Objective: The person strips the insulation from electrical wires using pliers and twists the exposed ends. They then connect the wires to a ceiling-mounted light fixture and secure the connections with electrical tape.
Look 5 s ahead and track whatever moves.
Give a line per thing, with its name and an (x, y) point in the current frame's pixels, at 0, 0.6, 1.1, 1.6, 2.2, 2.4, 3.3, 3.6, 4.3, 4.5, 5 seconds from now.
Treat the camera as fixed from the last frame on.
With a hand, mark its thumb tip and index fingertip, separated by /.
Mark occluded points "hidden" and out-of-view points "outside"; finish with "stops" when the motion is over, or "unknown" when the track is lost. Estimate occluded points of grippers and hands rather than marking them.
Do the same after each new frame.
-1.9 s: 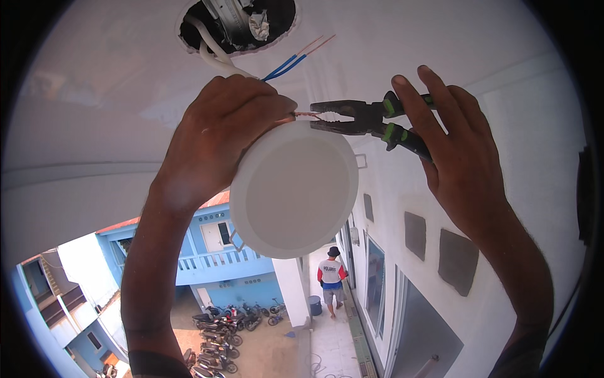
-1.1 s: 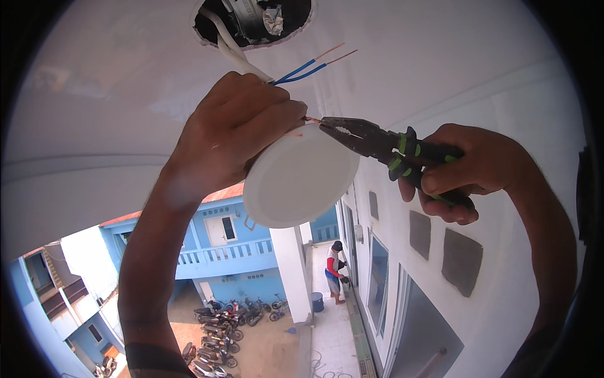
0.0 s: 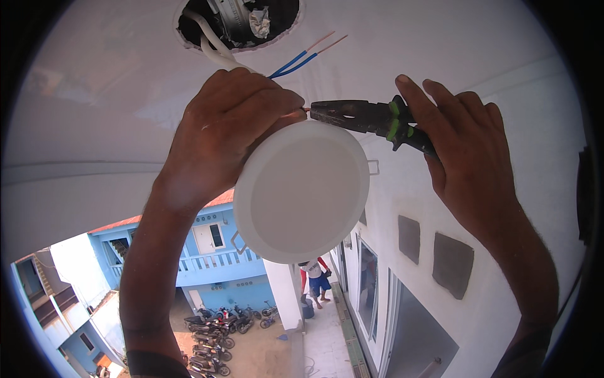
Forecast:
black and green pliers: (379, 119) (374, 119) (385, 151) (429, 292) (406, 337) (400, 339) (388, 364) (389, 350) (389, 309) (394, 247) (399, 200)
round white ceiling light: (301, 192) (283, 168) (292, 183) (249, 222) (270, 226) (243, 234) (286, 184) (292, 207) (287, 198) (283, 198) (301, 197)
white cable with blue and black wires: (261, 77) (255, 79) (258, 90) (236, 114) (249, 115) (235, 126) (230, 124) (230, 125) (234, 120) (238, 119) (249, 125)
left hand: (296, 135)/(296, 104) (280, 139)/(287, 105) (287, 151)/(288, 113) (248, 164)/(246, 136) (252, 146)/(260, 88) (246, 169)/(260, 129) (266, 119)/(253, 120) (259, 129)/(254, 117) (265, 125)/(272, 115) (264, 122)/(274, 111) (280, 124)/(287, 113)
right hand: (436, 136)/(405, 85) (405, 150)/(411, 149) (403, 180)/(394, 179) (427, 314)/(416, 304) (402, 349)/(397, 344) (399, 352)/(394, 351) (386, 374)/outside outside (388, 324)/(380, 311) (393, 279)/(379, 255) (392, 226)/(384, 217)

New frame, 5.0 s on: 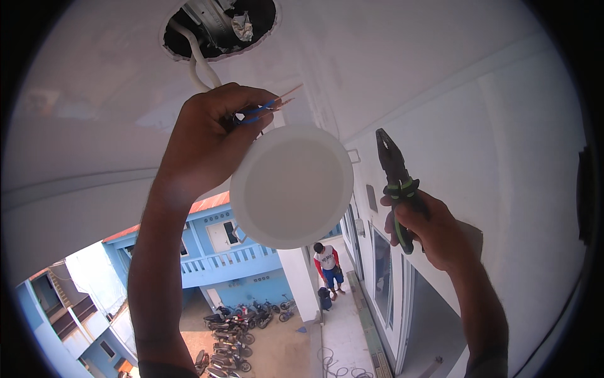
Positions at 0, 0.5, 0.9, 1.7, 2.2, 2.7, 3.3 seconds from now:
black and green pliers: (399, 184) (389, 363) (413, 241) (366, 114) (312, 102) (306, 107) (312, 114)
round white ceiling light: (292, 186) (288, 193) (301, 184) (269, 173) (298, 195) (293, 195) (293, 196)
white cable with blue and black wires: (234, 118) (234, 122) (243, 123) (237, 122) (233, 122) (238, 120) (248, 127)
left hand: (265, 114)/(272, 103) (270, 118)/(276, 109) (279, 116)/(283, 106) (262, 116)/(264, 104) (271, 119)/(275, 108) (272, 113)/(277, 106) (285, 121)/(288, 110)
right hand: (393, 212)/(385, 203) (391, 353)/(382, 360) (416, 264)/(406, 247) (354, 128)/(346, 118) (308, 142)/(302, 98) (306, 168)/(301, 101) (310, 165)/(306, 107)

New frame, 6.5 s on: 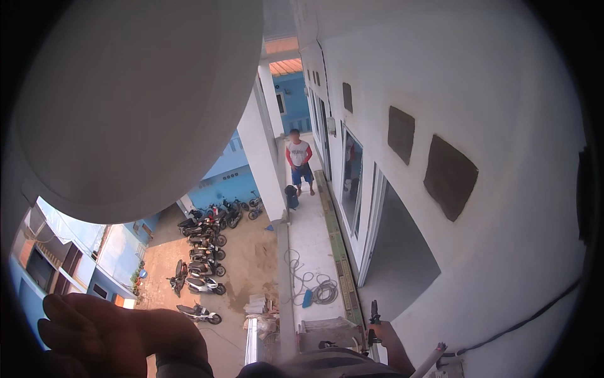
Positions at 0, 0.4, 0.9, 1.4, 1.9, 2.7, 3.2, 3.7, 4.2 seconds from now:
black and green pliers: (375, 323) (382, 340) (379, 343) (377, 351) (363, 352) hidden hidden (382, 313) (416, 84)
lit cigarette: (429, 362) (429, 362) (364, 297) (330, 318) (336, 340) (373, 287) (385, 341) (387, 350) (387, 350)
right hand: (368, 324)/(368, 328) (375, 344)/(375, 347) (372, 350)/(375, 352) (369, 357)/(374, 358) (364, 358)/(370, 359) (365, 325)/(368, 327) (374, 346)/(376, 348) (379, 320)/(380, 323) (421, 113)/(420, 74)

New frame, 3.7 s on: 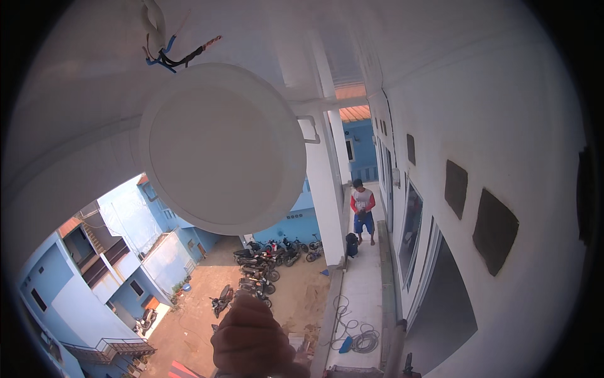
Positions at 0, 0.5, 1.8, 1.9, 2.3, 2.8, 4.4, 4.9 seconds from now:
black and green pliers: (408, 367) (451, 154) (339, 14) (334, 15) hidden hidden (488, 257) (397, 365)
round white ceiling light: (223, 148) (223, 148) (258, 132) (261, 130) (251, 117) (263, 124) (272, 88) hidden
white cable with blue and black wires: (160, 54) (160, 54) (192, 35) (191, 38) hidden hidden (170, 10) hidden
left hand: (321, 370)/(311, 348) (168, 59)/(159, 26) (233, 40)/(235, 37) (233, 40)/(233, 36) (212, 34)/(208, 37) (208, 38)/(206, 34) (210, 12)/(192, 28) unknown
right hand: (403, 373)/(403, 376) (455, 181)/(455, 145) (399, 20)/outside (399, 19)/outside (374, 22)/(395, 24) (357, 49)/(393, 58) (476, 271)/(473, 256) (399, 361)/(392, 368)

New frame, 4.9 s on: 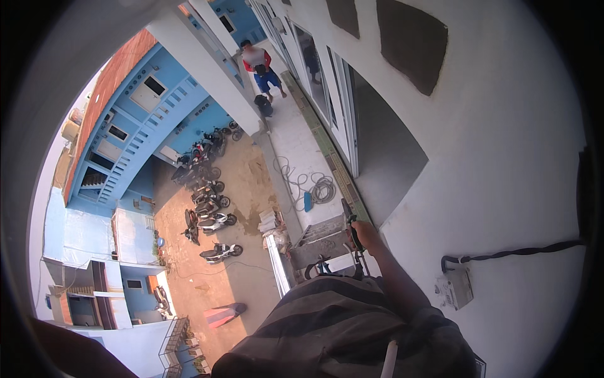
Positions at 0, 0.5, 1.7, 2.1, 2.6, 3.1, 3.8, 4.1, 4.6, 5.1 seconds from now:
black and green pliers: (352, 227) (342, 254) hidden hidden hidden hidden hidden hidden hidden hidden
right hand: (352, 223)/(348, 232) (337, 264)/(346, 255) (345, 263)/(348, 259) (338, 116)/(336, 110) unknown

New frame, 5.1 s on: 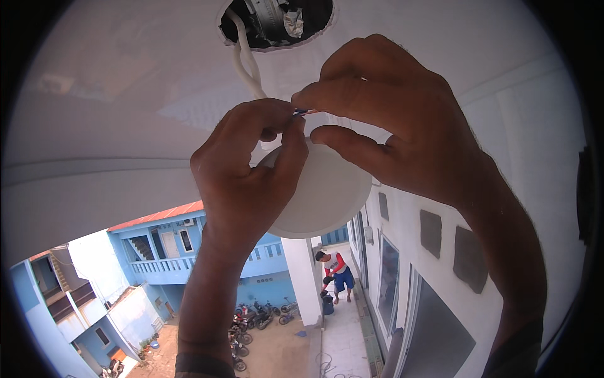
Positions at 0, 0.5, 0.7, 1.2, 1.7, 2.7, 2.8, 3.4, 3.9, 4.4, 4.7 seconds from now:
round white ceiling light: (313, 187) (309, 185) (313, 184) (325, 180) (336, 175) (337, 177) (340, 182) (343, 183) (341, 183) (338, 184) (335, 184)
white cable with blue and black wires: (293, 112) (304, 114) (302, 114) (306, 105) (313, 92) (311, 91) (323, 98) (284, 72) (276, 69) (280, 73) (279, 75)
left hand: (294, 125)/(289, 116) (296, 126)/(298, 111) (296, 128)/(293, 114) (297, 114)/(298, 100) (305, 101)/(306, 92) (307, 101)/(306, 75) (319, 99)/(321, 79) (323, 106)/(324, 98) (317, 106)/(316, 95) stops
right hand: (325, 132)/(310, 109) (324, 108)/(328, 106) (323, 106)/(328, 106) (324, 96)/(326, 93) (335, 100)/(336, 96) (338, 87)/(330, 72) (348, 89)/(338, 77) (340, 92)/(352, 92) (355, 98)/(353, 89) (360, 97)/(357, 90) (357, 99)/(360, 94)

